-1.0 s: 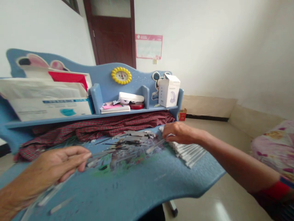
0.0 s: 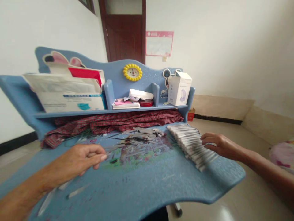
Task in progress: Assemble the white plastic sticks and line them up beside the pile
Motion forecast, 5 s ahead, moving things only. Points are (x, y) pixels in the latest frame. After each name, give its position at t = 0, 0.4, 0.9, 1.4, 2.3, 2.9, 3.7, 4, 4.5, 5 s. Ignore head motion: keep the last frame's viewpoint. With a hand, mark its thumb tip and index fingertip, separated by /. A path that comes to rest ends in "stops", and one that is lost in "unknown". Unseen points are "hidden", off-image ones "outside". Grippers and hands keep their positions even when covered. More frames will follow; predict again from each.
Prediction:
translucent white pen stick: (106, 150) (100, 154) (95, 159) (97, 152) (101, 150) (97, 153) (100, 161) (99, 161) (98, 151) (75, 150)
thin black pen refill: hidden hidden hidden hidden (123, 139) (127, 144) (127, 149) (126, 150) (105, 153) hidden
left hand: (107, 157)/(105, 161) (102, 158)/(97, 165) (98, 163)/(93, 171) (99, 156)/(100, 158) (98, 156)/(100, 159) (94, 158)/(96, 161) (97, 165)/(100, 167) (96, 169)/(98, 170) (99, 155)/(100, 154) (82, 144)/(85, 142)
right hand: (204, 146)/(201, 148) (162, 141)/(162, 142) (154, 140)/(153, 137) (146, 144)/(147, 144) (131, 141)/(132, 144) (139, 144)/(141, 147) (140, 146)/(145, 147) (141, 144)/(141, 148) (114, 159)/(118, 162) (84, 197)/(89, 194)

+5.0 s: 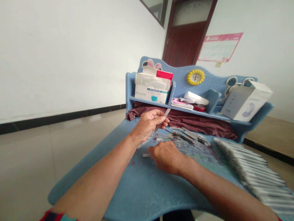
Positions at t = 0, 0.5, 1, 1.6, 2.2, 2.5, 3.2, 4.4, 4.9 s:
translucent white pen stick: (161, 121) (162, 125) (168, 129) (170, 132) (169, 135) (170, 136) (174, 135) (165, 140) (159, 128)
small dark pen tip: hidden hidden (181, 126) (182, 128) (180, 132) (179, 134) (177, 134) (176, 137) hidden
left hand: (167, 118)/(166, 118) (168, 122)/(168, 121) (173, 130)/(172, 129) (175, 135)/(173, 133) (174, 137)/(173, 137) (173, 139)/(172, 138) (172, 141)/(172, 141) (170, 139)/(169, 142) (166, 126)/(167, 126)
right hand: (155, 154)/(155, 155) (169, 149)/(167, 149) (182, 127)/(181, 126) (184, 128)/(183, 127) (182, 132)/(180, 131) (180, 134)/(179, 136) (179, 133)/(184, 144) (177, 141)/(178, 139) (162, 141)/(164, 144)

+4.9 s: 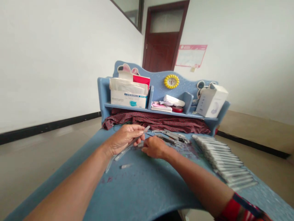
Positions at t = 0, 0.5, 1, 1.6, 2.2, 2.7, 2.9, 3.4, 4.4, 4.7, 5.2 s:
translucent white pen stick: (138, 136) (140, 137) (141, 141) (145, 143) (148, 147) (147, 148) (147, 149) (147, 149) (153, 148) (154, 148) (155, 147)
small dark pen tip: hidden hidden (182, 140) (174, 139) (161, 142) (160, 143) (159, 144) (159, 145) (160, 146) (160, 146) hidden
left hand: (145, 133)/(147, 134) (146, 135)/(148, 134) (149, 139)/(149, 137) (151, 143)/(151, 142) (152, 149)/(153, 147) (152, 149)/(154, 149) (152, 150)/(154, 149) (152, 151)/(154, 151) (152, 152)/(154, 152) stops
right hand: (143, 149)/(146, 152) (177, 140)/(176, 140) (186, 140)/(183, 140) (176, 139)/(174, 138) (162, 143)/(162, 142) (161, 145)/(161, 144) (160, 146)/(160, 145) (160, 147)/(160, 147) (160, 147)/(162, 153) (160, 147)/(163, 153) (159, 148)/(164, 156)

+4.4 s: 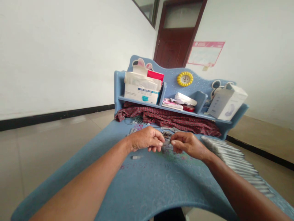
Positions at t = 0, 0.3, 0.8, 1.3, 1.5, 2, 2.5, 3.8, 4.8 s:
translucent white pen stick: (164, 142) (165, 142) (166, 142) (169, 140) (168, 137) (167, 133) (162, 152) (156, 158) (163, 140)
small translucent pen cap: (136, 157) (136, 157) (136, 157) (136, 157) (136, 157) (136, 157) (136, 157) hidden (154, 127)
left hand: (163, 146)/(164, 146) (163, 147)/(164, 147) (163, 148)/(165, 148) (163, 146)/(167, 146) (164, 143)/(166, 144) (162, 136)/(160, 137) (151, 153)/(152, 151) (140, 154)/(143, 159) (159, 127)/(155, 131)
right hand: (171, 142)/(173, 148) (171, 142)/(173, 149) (170, 142)/(174, 151) (170, 140)/(175, 149) (173, 135)/(176, 144) (179, 129)/(178, 136) (172, 154)/(172, 156) (169, 160)/(169, 163) (168, 147)/(172, 157)

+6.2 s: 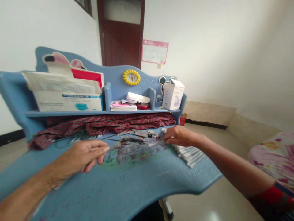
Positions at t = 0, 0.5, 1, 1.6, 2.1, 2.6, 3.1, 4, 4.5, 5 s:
translucent white pen stick: (158, 142) (190, 147) (187, 150) hidden hidden hidden hidden hidden hidden hidden
translucent white pen stick: hidden hidden hidden hidden hidden hidden (108, 151) (111, 154) (112, 156) (114, 156)
small translucent pen cap: (152, 145) (185, 150) hidden hidden hidden hidden hidden hidden hidden hidden
thin black pen refill: hidden hidden hidden hidden hidden hidden (134, 145) (134, 151) (135, 151) (125, 149)
left hand: (109, 148)/(110, 153) (116, 157)/(116, 161) (115, 158)/(113, 161) (109, 156)/(107, 160) (109, 156)/(107, 160) (111, 154)/(115, 155) (105, 153)/(106, 157) (109, 158)/(111, 160) (109, 158)/(112, 161) (114, 160)/(118, 162)
right hand: (166, 142)/(166, 145) (197, 147)/(198, 150) (190, 146)/(189, 148) (142, 141)/(143, 141) (143, 141)/(144, 143) (120, 150)/(123, 150) (146, 148)/(144, 145) (150, 150)/(152, 150) (152, 148)/(154, 150) (138, 146)/(139, 149)

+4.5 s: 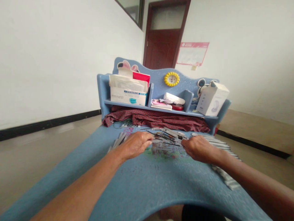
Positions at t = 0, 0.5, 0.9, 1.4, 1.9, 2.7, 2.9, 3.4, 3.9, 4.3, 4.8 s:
translucent white pen stick: (153, 141) (156, 142) (149, 131) (150, 135) (153, 138) (155, 139) (155, 139) (152, 143) (152, 145) (152, 146) (156, 145)
thin black pen refill: (169, 144) (164, 138) hidden hidden hidden hidden hidden hidden hidden hidden hidden
small dark pen tip: hidden hidden (180, 137) (179, 136) (172, 132) (165, 131) (165, 131) (164, 131) (165, 134) (166, 138) (166, 139)
left hand: (151, 143)/(152, 146) (156, 145)/(158, 148) (154, 130)/(154, 131) (155, 134)/(155, 135) (157, 138)/(157, 138) (158, 141)/(158, 141) (158, 140)/(158, 141) (159, 140)/(158, 143) (159, 142)/(159, 145) (159, 144)/(159, 147) (159, 148)/(158, 149)
right hand: (186, 146)/(187, 148) (177, 139)/(176, 142) (183, 132)/(183, 134) (184, 138)/(181, 138) (174, 134)/(170, 134) (166, 132)/(166, 132) (167, 131)/(167, 130) (165, 132)/(165, 130) (167, 136)/(167, 135) (167, 140)/(167, 141) (167, 139)/(170, 150)

